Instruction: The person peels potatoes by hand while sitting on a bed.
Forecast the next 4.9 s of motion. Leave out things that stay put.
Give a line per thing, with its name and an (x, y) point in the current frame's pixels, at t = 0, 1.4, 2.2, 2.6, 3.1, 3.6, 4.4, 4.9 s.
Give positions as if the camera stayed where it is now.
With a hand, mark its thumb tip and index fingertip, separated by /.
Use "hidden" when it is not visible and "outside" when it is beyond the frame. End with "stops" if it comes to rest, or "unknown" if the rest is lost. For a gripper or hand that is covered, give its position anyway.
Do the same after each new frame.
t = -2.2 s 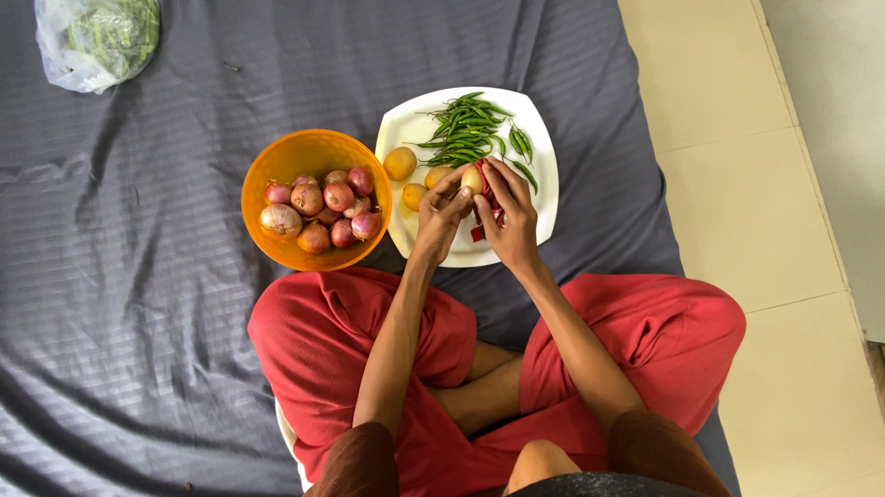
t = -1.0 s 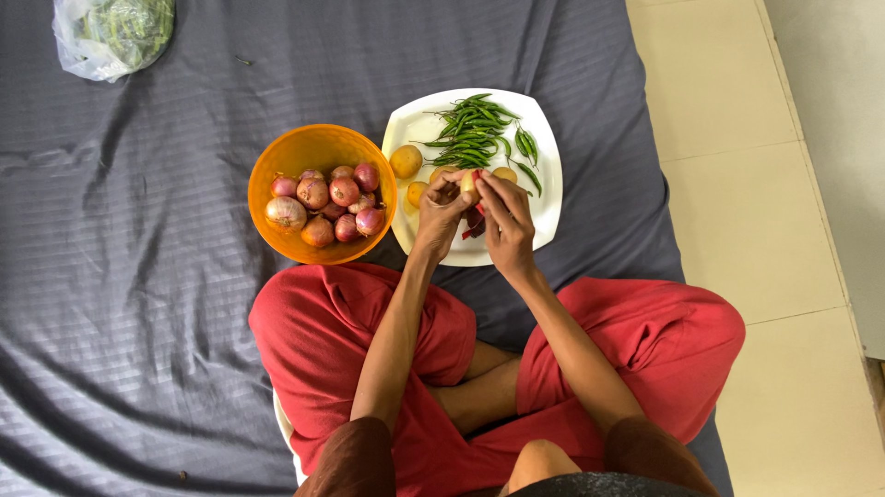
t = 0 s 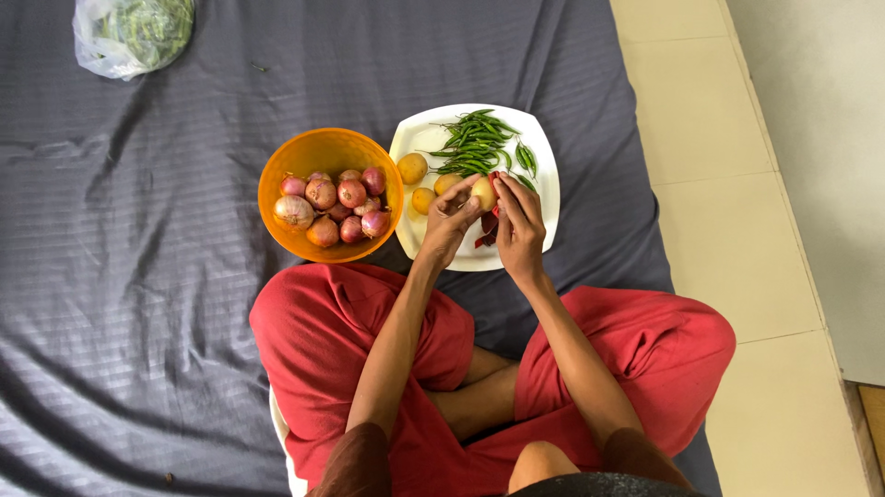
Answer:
pale yellow potato: (483, 193) (476, 174) (484, 190) (491, 193) (476, 192) (475, 184) (476, 188) (485, 191)
small red cloth: (489, 224) (480, 225) (488, 232) (490, 222) (485, 236) (482, 226) (482, 240) (492, 219)
left hand: (477, 200)/(480, 176) (469, 187)/(466, 160) (476, 198)/(480, 175) (491, 205)/(487, 179) (477, 204)/(472, 186) (474, 199)/(470, 176) (464, 197)/(467, 176) (472, 192)/(477, 174)
right hand: (502, 201)/(498, 177) (483, 207)/(474, 187) (498, 212)/(495, 192) (512, 197)/(507, 170) (494, 219)/(485, 198) (489, 210)/(481, 189) (486, 227)/(478, 206) (506, 198)/(502, 175)

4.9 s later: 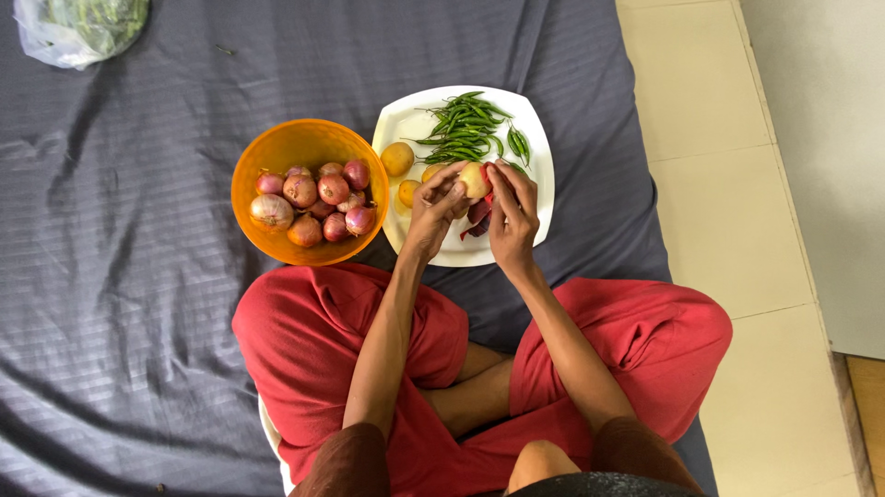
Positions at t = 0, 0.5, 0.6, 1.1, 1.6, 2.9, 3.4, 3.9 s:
small red cloth: (480, 213) (469, 242) (479, 225) (486, 218) (479, 222) (474, 230) (483, 227) (470, 227)
left hand: (459, 183)/(464, 162) (443, 180)/(446, 156) (446, 185)/(447, 161) (474, 194)/(472, 164) (469, 191)/(467, 165) (461, 185)/(462, 164) (481, 197)/(481, 172) (452, 180)/(458, 156)
right hand: (494, 190)/(489, 166) (468, 217)/(450, 200) (486, 208)/(477, 192) (502, 191)/(493, 168) (488, 198)/(482, 177) (480, 211)/(468, 190) (504, 192)/(496, 163) (475, 207)/(465, 187)

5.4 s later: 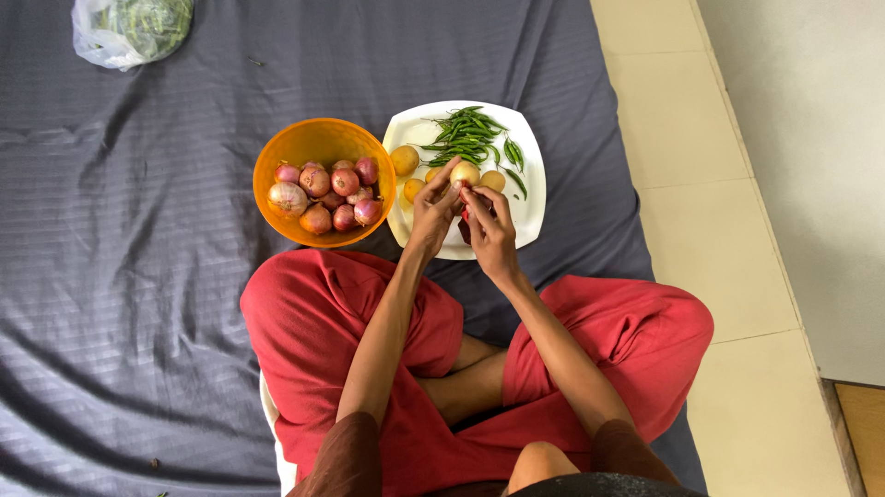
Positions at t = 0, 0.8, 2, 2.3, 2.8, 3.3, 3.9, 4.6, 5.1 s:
pale yellow potato: (465, 175) (469, 184) (474, 180) (480, 194) (461, 181) stops
small red cloth: (466, 222) (478, 216) (483, 221) (492, 218) (481, 208) (548, 413) (624, 418) (618, 419) (618, 414)
left hand: (458, 185)/(458, 159) (457, 184)/(466, 166) (467, 192)/(470, 170) (469, 194)/(475, 174) (449, 176)/(463, 165) (435, 175)/(448, 162) stops
right hand: (470, 210)/(464, 189) (486, 195)/(484, 176) (489, 200)/(480, 181) (502, 192)/(497, 176) (486, 182)/(479, 171) (639, 455)/(543, 472) (716, 453)/(655, 478) (694, 458)/(651, 476) (691, 459)/(643, 474)

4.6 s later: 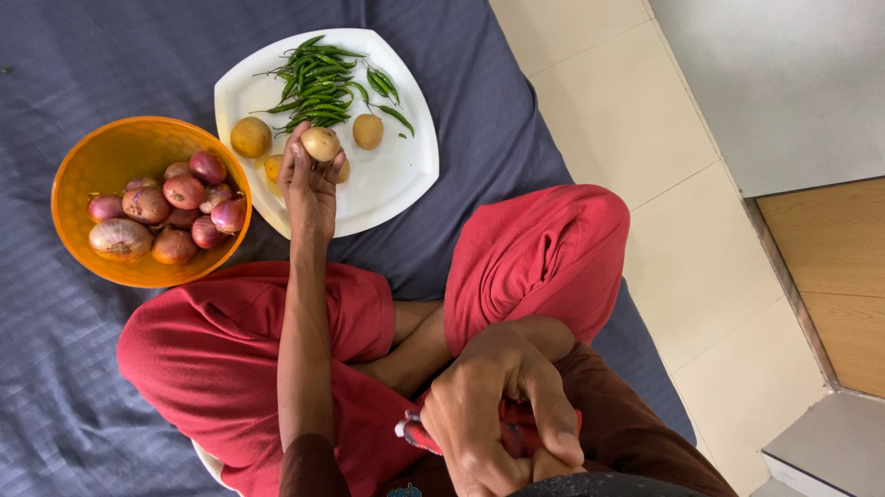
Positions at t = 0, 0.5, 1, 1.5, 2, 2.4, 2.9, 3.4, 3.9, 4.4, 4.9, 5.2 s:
pale yellow potato: (321, 144) (321, 142) (324, 142) (326, 143) (322, 137) (322, 132) (338, 140) (350, 137) (326, 132) (361, 145) (333, 137) (360, 145)
small red cloth: (506, 428) (504, 424) (505, 423) (500, 419) (391, 161) (337, 135) (345, 171) (357, 160) (330, 147) (362, 180) (345, 182) (361, 181)
left hand: (292, 145)/(304, 123) (294, 143)/(306, 121) (295, 145)/(307, 123) (300, 144)/(309, 123) (297, 140)/(306, 116) (320, 143)/(310, 115) (347, 156)/(329, 131) (354, 154)/(338, 134) (327, 151)/(310, 132) (366, 163)/(355, 139) (334, 149)/(322, 123) (355, 157)/(353, 132)
right hand: (586, 457)/(550, 482) (584, 458)/(537, 492) (584, 457)/(548, 485) (581, 445)/(524, 484) (383, 113)/(376, 121) (351, 146)/(340, 114) (345, 154)/(328, 126) (363, 129)/(354, 97) (338, 176)/(317, 152) (364, 122)/(350, 91) (346, 158)/(332, 123) (368, 125)/(356, 94)

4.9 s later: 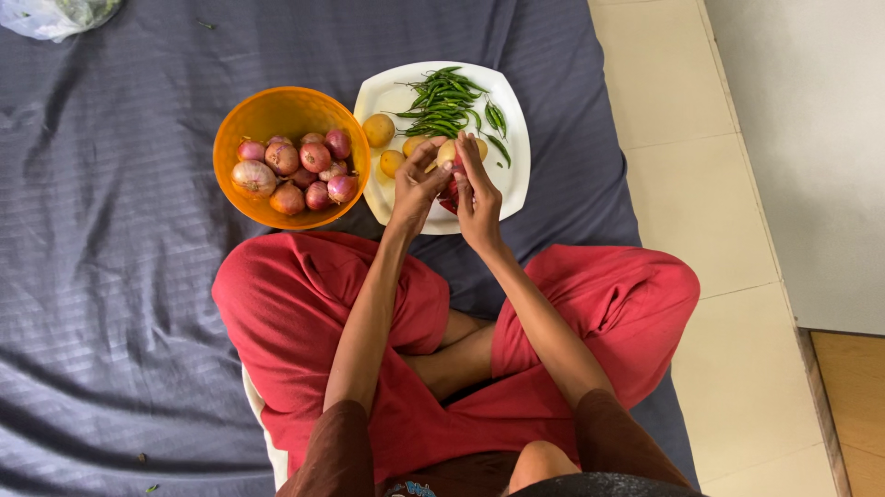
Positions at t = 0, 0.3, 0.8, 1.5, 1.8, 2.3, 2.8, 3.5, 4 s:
pale yellow potato: (448, 153) (467, 166) (434, 140) (464, 172) (448, 177) (432, 187) (424, 169) hidden hidden
small red cloth: (451, 192) (464, 195) (444, 191) (517, 147) (488, 150) (453, 157) (453, 157) (457, 145) (451, 156)
left hand: (446, 163)/(442, 139) (460, 174)/(464, 154) (429, 147)/(431, 124) (474, 174)/(482, 155) (479, 179)/(470, 163) (434, 161)/(444, 153) (442, 164)/(444, 147) (444, 154)/(456, 138) (435, 151)/(454, 142)
right hand: (458, 172)/(460, 140) (487, 149)/(485, 122) (459, 169)/(459, 133) (532, 143)/(547, 138) (494, 150)/(512, 144) (477, 155)/(480, 139) (479, 150)/(459, 145) (459, 164)/(465, 133) (448, 168)/(451, 139)

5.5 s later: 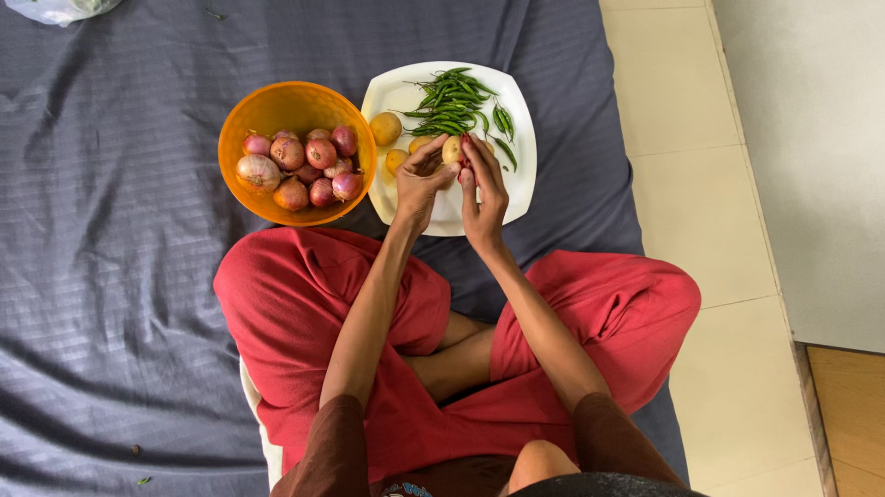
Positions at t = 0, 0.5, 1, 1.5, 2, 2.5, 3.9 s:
pale yellow potato: (452, 150) (477, 180) (462, 154) (472, 172) (464, 182) stops
small red cloth: (466, 152) (476, 154) (475, 154) (508, 147) (508, 150) (506, 152) (479, 146)
red onion: (321, 152) (321, 152) (321, 152) (321, 152) (321, 152) hidden (464, 153)
left hand: (455, 166)/(445, 136) (477, 189)/(482, 172) (448, 154)/(458, 133) (471, 190)/(469, 145) (465, 198)/(468, 165) (333, 152)/(317, 133) (465, 169)/(463, 141)
right hand: (470, 168)/(470, 143) (490, 156)/(478, 137) (477, 162)/(478, 138) (521, 145)/(519, 127) (525, 148)/(520, 130) (527, 148)/(522, 131) (481, 147)/(478, 128)

